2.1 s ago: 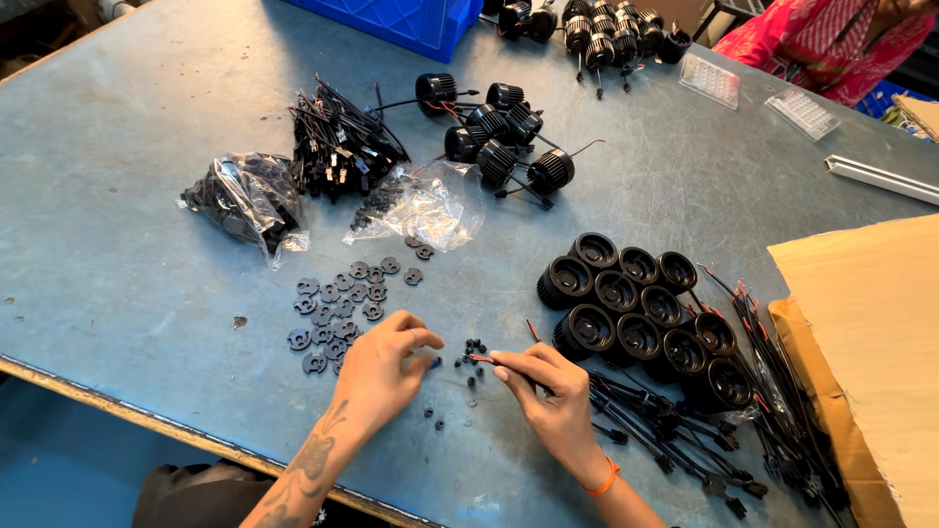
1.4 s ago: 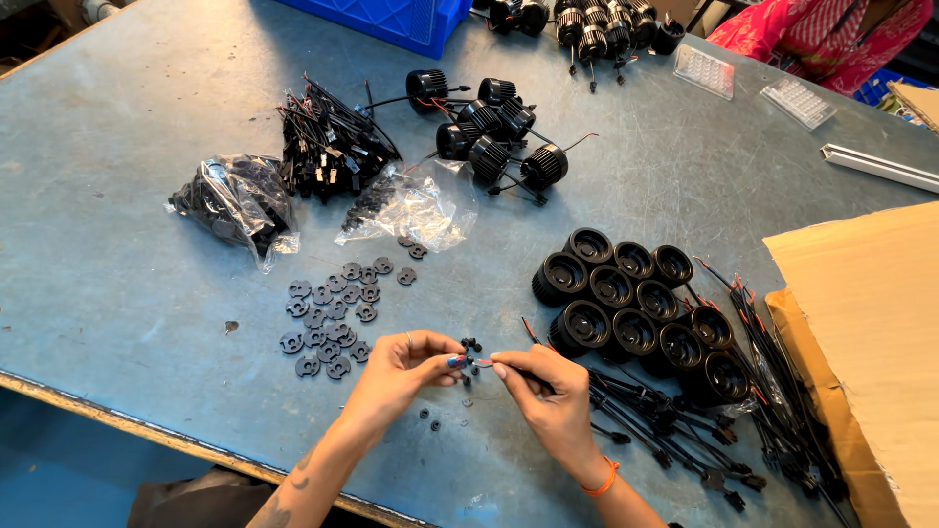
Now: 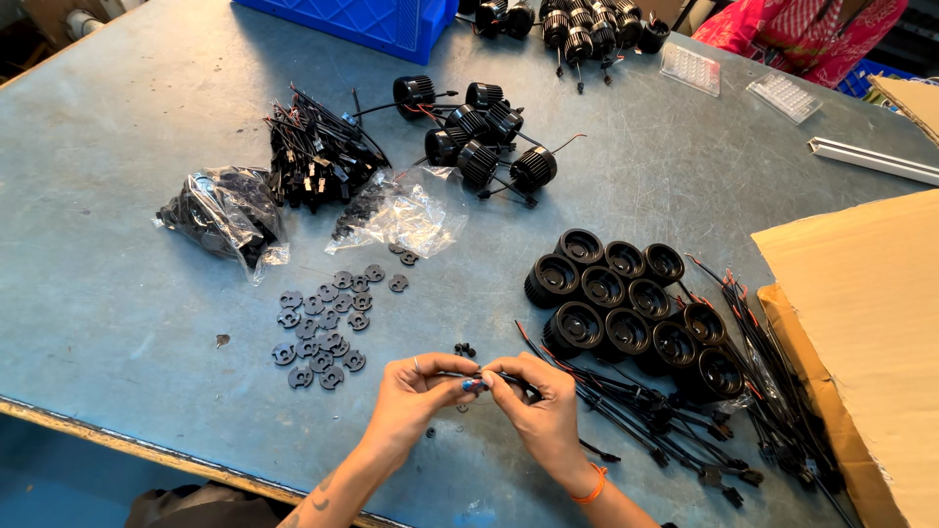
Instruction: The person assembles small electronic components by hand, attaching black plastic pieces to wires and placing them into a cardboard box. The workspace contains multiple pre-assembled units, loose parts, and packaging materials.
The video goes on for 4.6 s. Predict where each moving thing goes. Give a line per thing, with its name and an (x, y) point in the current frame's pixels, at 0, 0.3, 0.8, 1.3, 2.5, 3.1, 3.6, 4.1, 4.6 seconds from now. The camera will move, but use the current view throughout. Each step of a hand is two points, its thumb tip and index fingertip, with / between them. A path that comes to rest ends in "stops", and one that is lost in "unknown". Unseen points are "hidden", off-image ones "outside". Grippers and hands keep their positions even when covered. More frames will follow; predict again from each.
black cable with red wire tips: (540, 402) (542, 403) (545, 405) (533, 395) (508, 401) (503, 394) (520, 412) (639, 426) (632, 428)
left hand: (465, 380)/(472, 369) (453, 365)/(465, 355) (452, 365)/(469, 362) (452, 375)/(462, 368) (425, 343)/(423, 347) (402, 331)/(407, 334) (443, 367)/(443, 361) (452, 373)/(452, 366) (444, 371)/(446, 355)
right hand: (486, 378)/(486, 374) (492, 377)/(483, 359) (488, 379)/(487, 371) (479, 390)/(483, 365) (481, 390)/(487, 378) (483, 393)/(487, 380) (487, 401)/(484, 386) (602, 412)/(599, 394) (785, 416)/(798, 402)

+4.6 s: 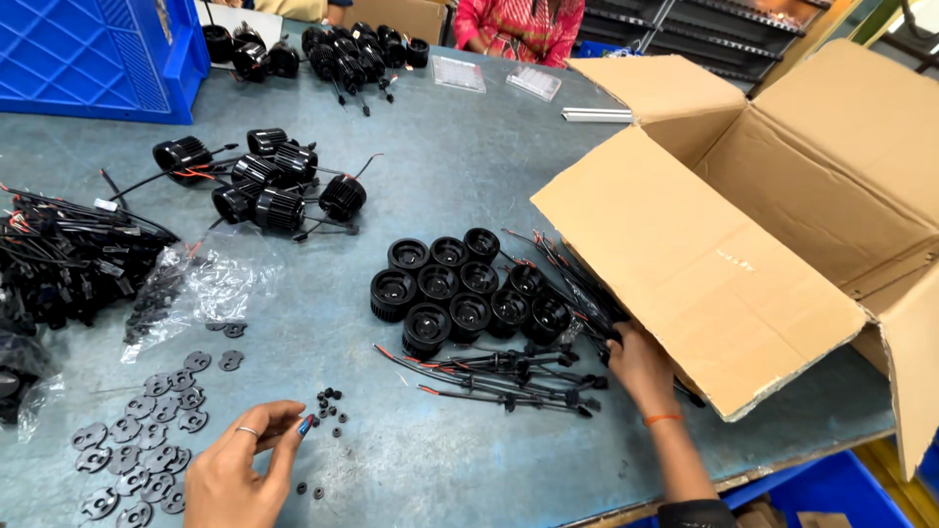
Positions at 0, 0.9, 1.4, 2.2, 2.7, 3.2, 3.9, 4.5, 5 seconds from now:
black cable with red wire tips: hidden hidden hidden hidden hidden hidden (361, 452) (359, 437) (378, 424)
left hand: (297, 426)/(294, 409) (306, 429)/(305, 424) (313, 438)/(310, 435) (318, 447)/(315, 434) (317, 456)/(320, 437) (313, 460)/(316, 440) (270, 421)/(283, 390) (290, 431)/(296, 426) (307, 425)/(314, 431)
right hand: (610, 339)/(616, 324) (602, 311)/(612, 288) (635, 312)/(650, 289) (600, 327)/(599, 319) (631, 307)/(635, 301) (633, 305)/(640, 302) (395, 457)/(400, 444) (313, 443)/(299, 413) (333, 431)/(331, 422)

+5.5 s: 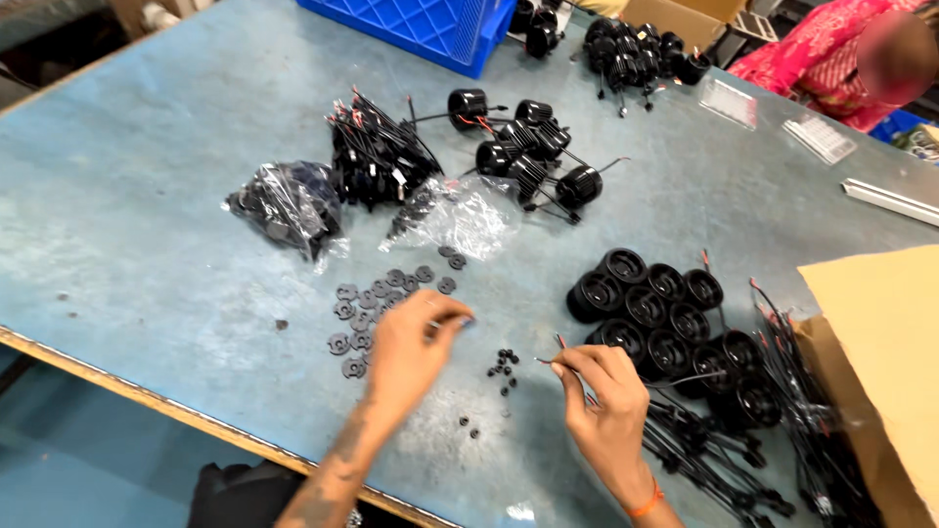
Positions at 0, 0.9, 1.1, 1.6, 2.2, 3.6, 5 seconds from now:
black cable with red wire tips: (602, 402) (576, 408) (578, 412) (562, 370) (547, 351) (571, 388) (563, 394)
notched black plastic disc: hidden (410, 353) (414, 356) (486, 344) (507, 344) (511, 356) (510, 359)
left hand: (465, 319)/(467, 313) (407, 357)/(409, 339) (412, 361)/(413, 335) (480, 344)/(485, 332) (504, 353)/(509, 335) (503, 372)/(505, 348) (496, 376)/(500, 347)
right hand: (560, 370)/(564, 361) (536, 390)/(539, 385) (534, 393)/(537, 387) (534, 363)/(540, 359) (526, 330)/(529, 330) (522, 359)/(525, 358) (520, 370)/(520, 360)

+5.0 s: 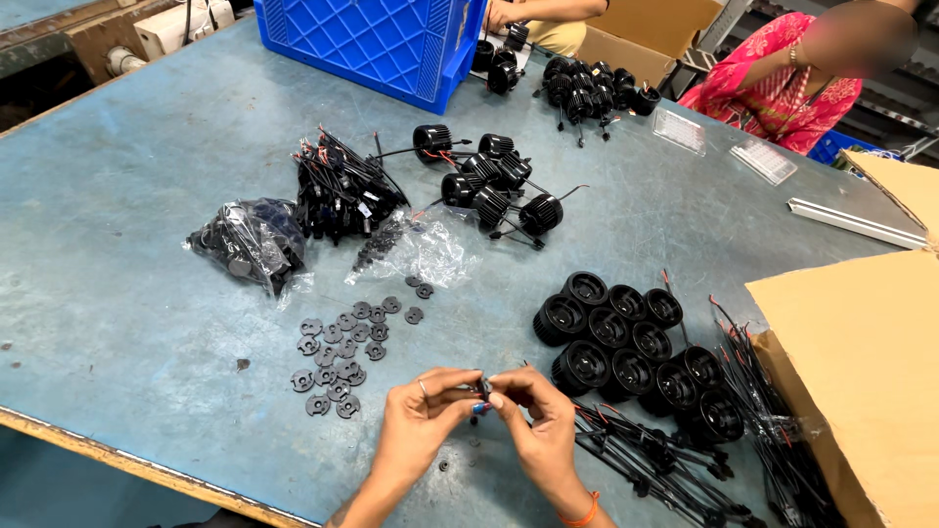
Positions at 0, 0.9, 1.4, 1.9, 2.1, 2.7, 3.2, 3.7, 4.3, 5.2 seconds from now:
black cable with red wire tips: (537, 421) (538, 423) (525, 401) (520, 406) (520, 408) (517, 411) (518, 417) (497, 408) (489, 425) (535, 419)
notched black plastic disc: (484, 387) (483, 390) (469, 375) (464, 382) (466, 382) (471, 391) (486, 395) (488, 402) hidden hidden
left hand: (471, 405)/(475, 376) (464, 391)/(478, 379) (453, 385)/(463, 371) (461, 398)/(467, 368) (459, 399)/(465, 370) (464, 407)/(469, 375) (468, 408)/(477, 396) (408, 354)/(418, 353) (439, 401)/(444, 396) (430, 438)/(439, 435)
right hand: (494, 398)/(494, 388) (490, 401)/(495, 372) (504, 394)/(502, 381) (500, 401)/(500, 389) (498, 405)/(500, 393) (497, 411)/(496, 396) (485, 423)/(495, 383) (488, 412)/(496, 391) (471, 419)/(467, 404) (485, 401)/(478, 389)

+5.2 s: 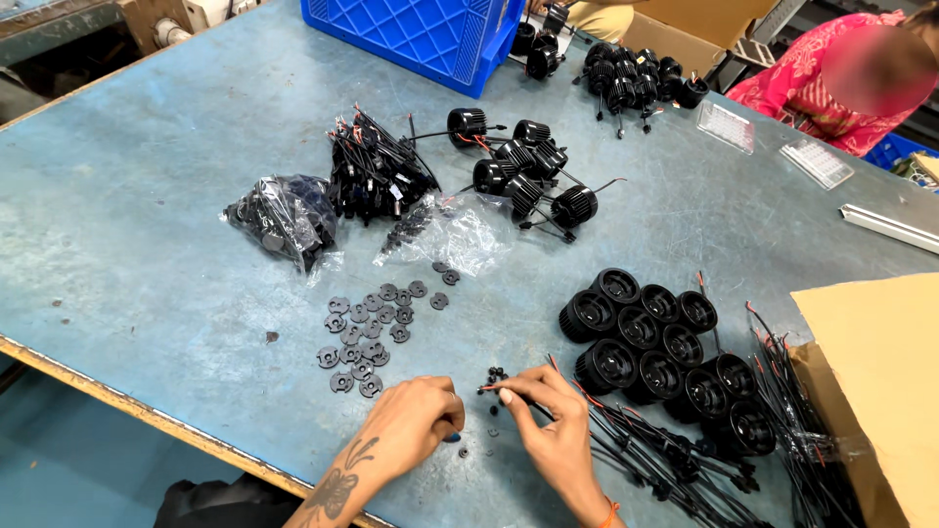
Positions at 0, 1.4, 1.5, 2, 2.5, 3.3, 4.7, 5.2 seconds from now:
black cable with red wire tips: (555, 417) (562, 432) (562, 432) (555, 425) (550, 424) (550, 426) (679, 466) (679, 466)
small black grommet: (452, 436) (490, 396) (490, 397) (489, 393) (492, 393) (495, 383) hidden hidden
left hand: (447, 427)/(455, 424) (478, 400)/(488, 374) (480, 401)/(490, 376) (482, 395)/(489, 378) (484, 387)/(489, 386) (487, 376)/(485, 385) (502, 389)/(505, 378) (503, 390)/(501, 382)
right hand: (504, 394)/(498, 382) (512, 400)/(513, 400) (511, 400)/(511, 401) (510, 401)/(500, 391) (503, 400)/(502, 388) (502, 400)/(505, 384) (814, 483)/(825, 466) (800, 448)/(821, 442)

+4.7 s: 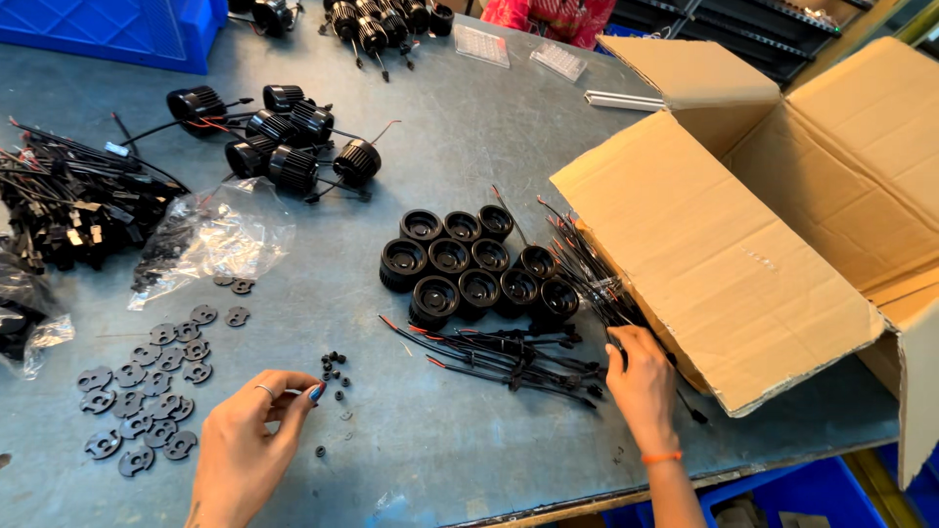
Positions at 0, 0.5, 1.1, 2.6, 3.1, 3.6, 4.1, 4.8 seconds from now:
bunch of black cables: (599, 286) (599, 286) (598, 288) (392, 384) (388, 382) stops
black cable with red wire tips: hidden hidden hidden hidden hidden (360, 391) (363, 392) (412, 370)
notched black plastic disc: hidden hidden hidden hidden hidden hidden (175, 372) (264, 384)
clear plastic wrapper: hidden (611, 294) (606, 294) (528, 311) stops
left hand: (309, 396)/(311, 384) (317, 395)/(314, 387) (322, 404)/(319, 397) (266, 431)/(270, 420) (297, 468)/(282, 445) (129, 379)/(135, 369) (189, 374)/(163, 366) (261, 394)/(264, 382)
right hand: (611, 348)/(614, 330) (603, 321)/(615, 309) (619, 302)/(630, 293) (352, 373)/(364, 356) (321, 326)/(321, 317) (334, 393)/(304, 371) (325, 386)/(306, 371) (360, 348)/(348, 338)

